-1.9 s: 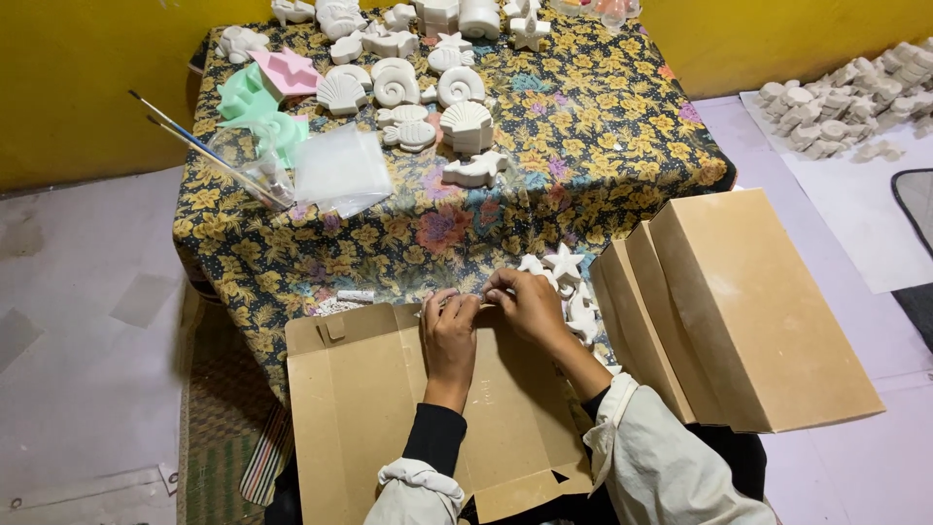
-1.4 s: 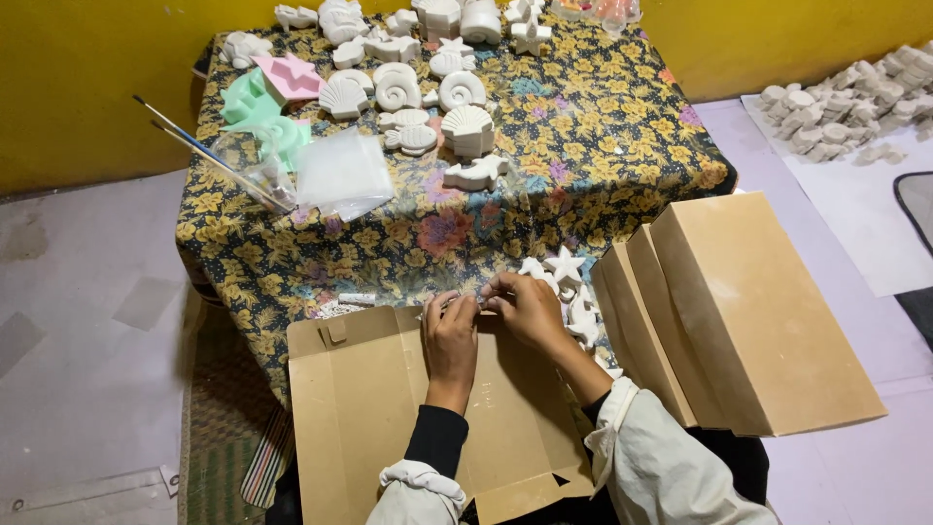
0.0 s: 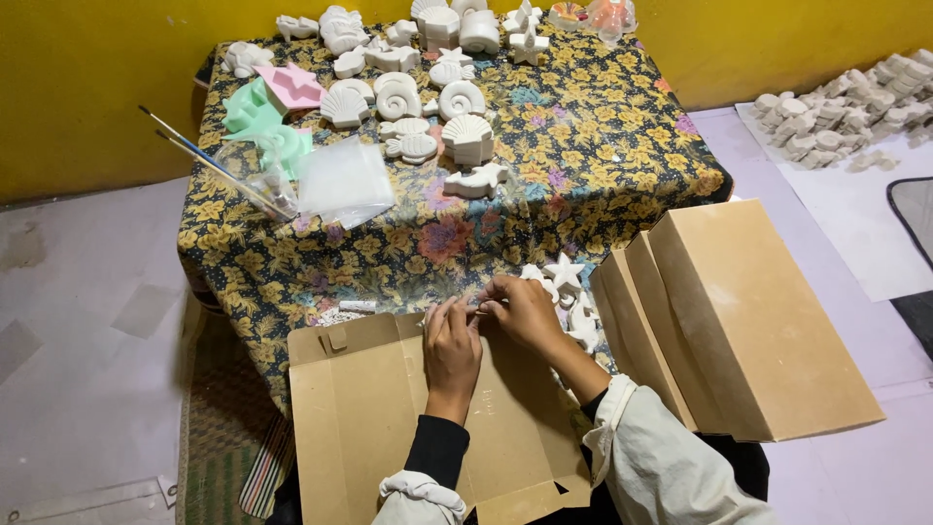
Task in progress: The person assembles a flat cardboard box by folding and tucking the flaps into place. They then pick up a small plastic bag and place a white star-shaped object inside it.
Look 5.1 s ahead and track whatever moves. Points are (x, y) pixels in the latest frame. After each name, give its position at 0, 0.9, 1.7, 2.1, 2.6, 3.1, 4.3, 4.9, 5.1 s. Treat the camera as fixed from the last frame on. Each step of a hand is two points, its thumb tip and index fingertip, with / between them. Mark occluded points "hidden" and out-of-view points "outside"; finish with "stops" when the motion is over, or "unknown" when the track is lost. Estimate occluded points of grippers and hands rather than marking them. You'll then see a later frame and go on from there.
brown cardboard box with open lid and flaps: (421, 421) (420, 424) (420, 422) (420, 422) (420, 421) (420, 423) (418, 428) (420, 440) (415, 442)
left hand: (478, 314)/(471, 313) (482, 310)/(471, 311) (487, 316)/(473, 316) (440, 331)/(454, 320) (459, 328)/(456, 330) (454, 327)/(451, 324) outside/(520, 471) (512, 490)/(511, 486) (515, 491)/(516, 487)
right hand: (488, 307)/(484, 300) (493, 309)/(486, 309) (494, 306)/(486, 314) (494, 306)/(489, 316) (488, 304)/(487, 312) (486, 312)/(484, 315) (579, 409)/(546, 379) (574, 489)/(565, 487) (559, 488)/(553, 482)

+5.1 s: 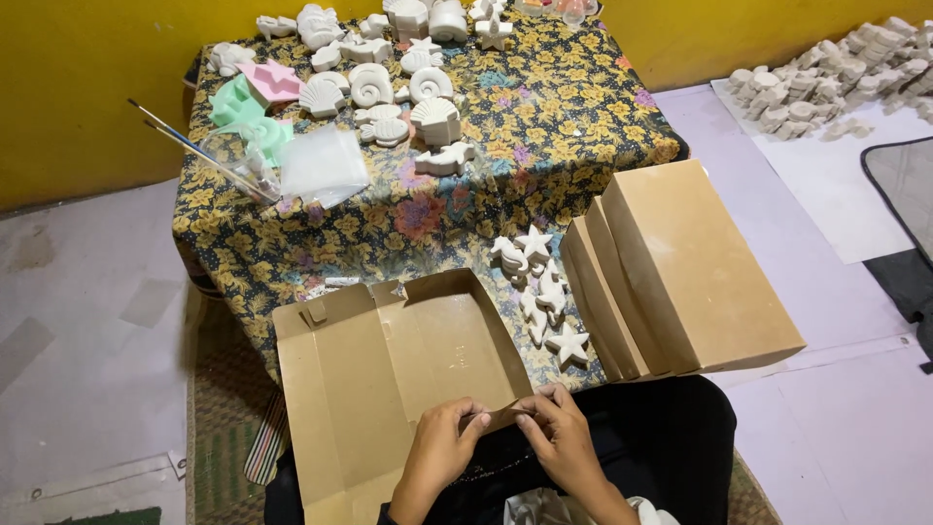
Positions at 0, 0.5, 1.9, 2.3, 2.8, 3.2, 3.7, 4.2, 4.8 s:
left hand: (482, 422)/(483, 420) (487, 414)/(485, 419) (491, 419)/(490, 419) (489, 419)/(491, 419) (489, 418)/(490, 419) (492, 422)/(490, 423) (502, 428)/(491, 429) (481, 384)/(472, 336) (486, 390)/(479, 333)
right hand: (521, 419)/(517, 416) (516, 408)/(518, 407) (516, 415)/(514, 413) (523, 419)/(518, 409) (528, 423)/(515, 404) (521, 423)/(500, 397) (513, 428)/(496, 393) (533, 378)/(527, 347) (496, 357)/(489, 332)

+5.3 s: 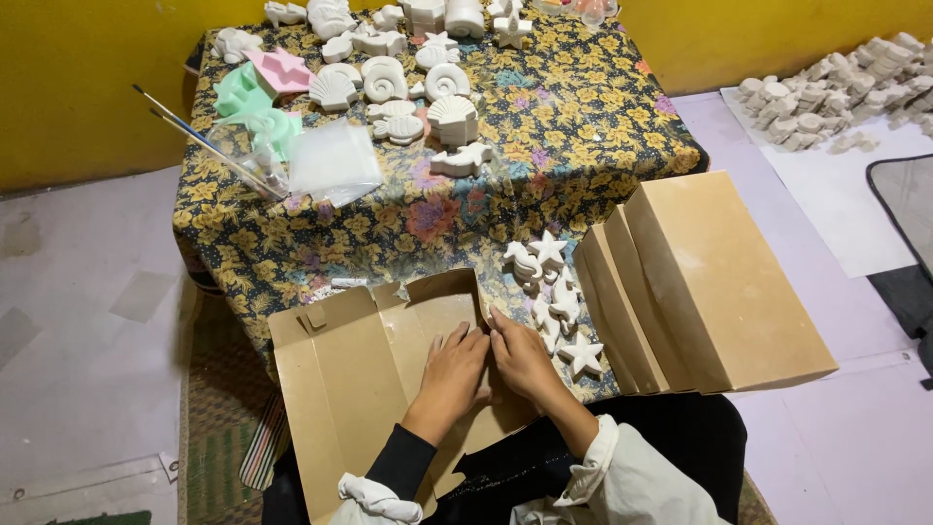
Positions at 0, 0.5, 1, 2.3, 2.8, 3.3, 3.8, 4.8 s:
brown cardboard box with open lid and flaps: (402, 388) (404, 387) (402, 387) (399, 395) (404, 401) (410, 396) (390, 401) (396, 318)
left hand: (485, 395)/(487, 340) (484, 394)/(484, 340) (498, 400)/(482, 353) (497, 400)/(485, 346) (498, 429)/(499, 399) (459, 475)/(464, 471) (386, 496)/(376, 475) (320, 337)/(325, 346)
right hand: (497, 336)/(491, 310) (484, 305)/(482, 283) (472, 284)/(473, 263) (525, 402)/(523, 391) (510, 339)/(510, 308) (441, 284)/(431, 261) (465, 286)/(464, 289) (496, 349)/(501, 347)

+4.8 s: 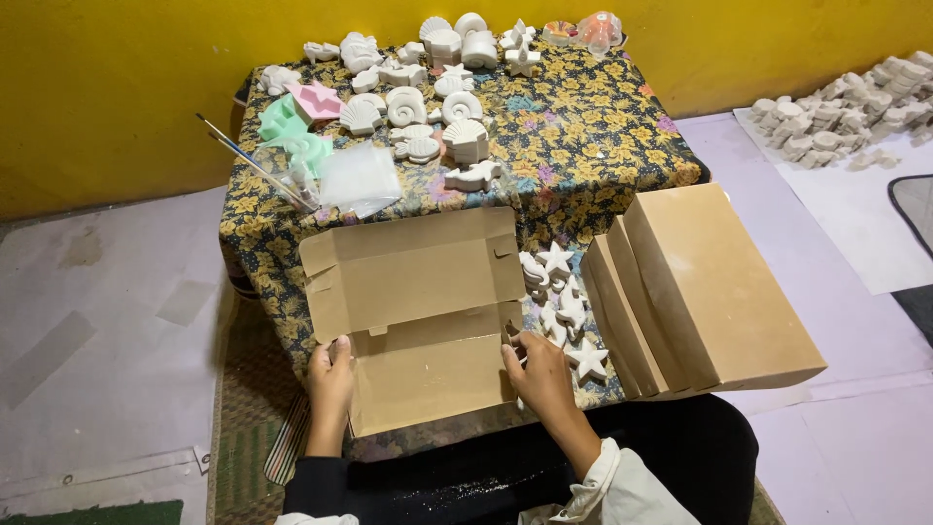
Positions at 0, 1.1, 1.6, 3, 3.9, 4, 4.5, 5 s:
left hand: (345, 338)/(349, 347) (498, 363)/(501, 358) (502, 346)/(499, 344) (496, 350)/(491, 336) (500, 350)/(493, 332) stops
right hand: (504, 350)/(510, 349) (508, 364)/(511, 343) (505, 375)/(506, 348) (499, 312)/(502, 312) (507, 312)/(506, 313) (506, 311)/(506, 310) (502, 316)/(502, 312) (505, 327)/(503, 318)

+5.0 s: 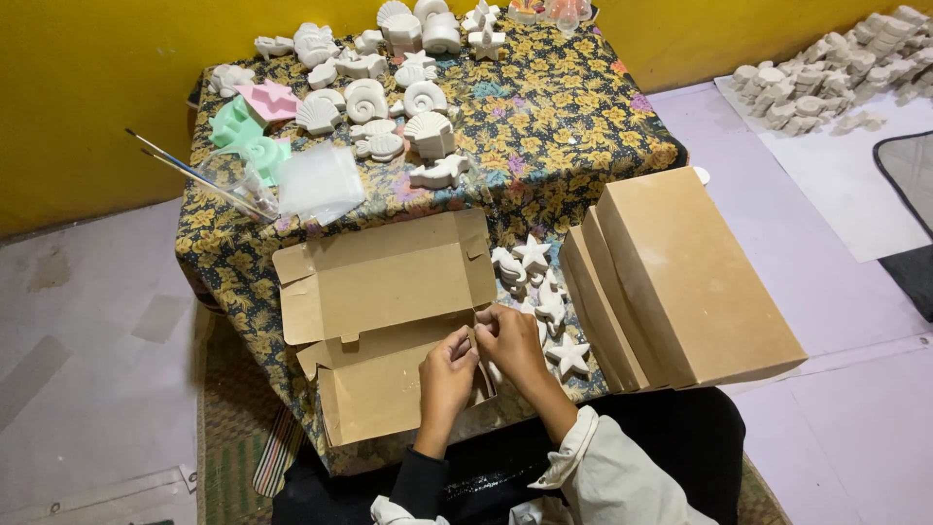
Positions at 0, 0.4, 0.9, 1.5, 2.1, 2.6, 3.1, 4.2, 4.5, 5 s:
left hand: (475, 356)/(466, 330) (476, 355)/(472, 339) (476, 355)/(474, 339) (474, 352)/(480, 328) (478, 351)/(479, 332) (482, 356)/(485, 341) (478, 353)/(479, 349) (475, 349)/(475, 354) (473, 347)/(477, 349) (482, 350)/(481, 344)
right hand: (480, 331)/(478, 321) (479, 331)/(477, 323) (486, 330)/(482, 324) (485, 320)/(485, 318) (484, 324)/(488, 322) (488, 331)/(491, 330) (488, 341)/(490, 344) (487, 356)/(487, 359) (486, 362)/(487, 357) (488, 359)/(489, 344)

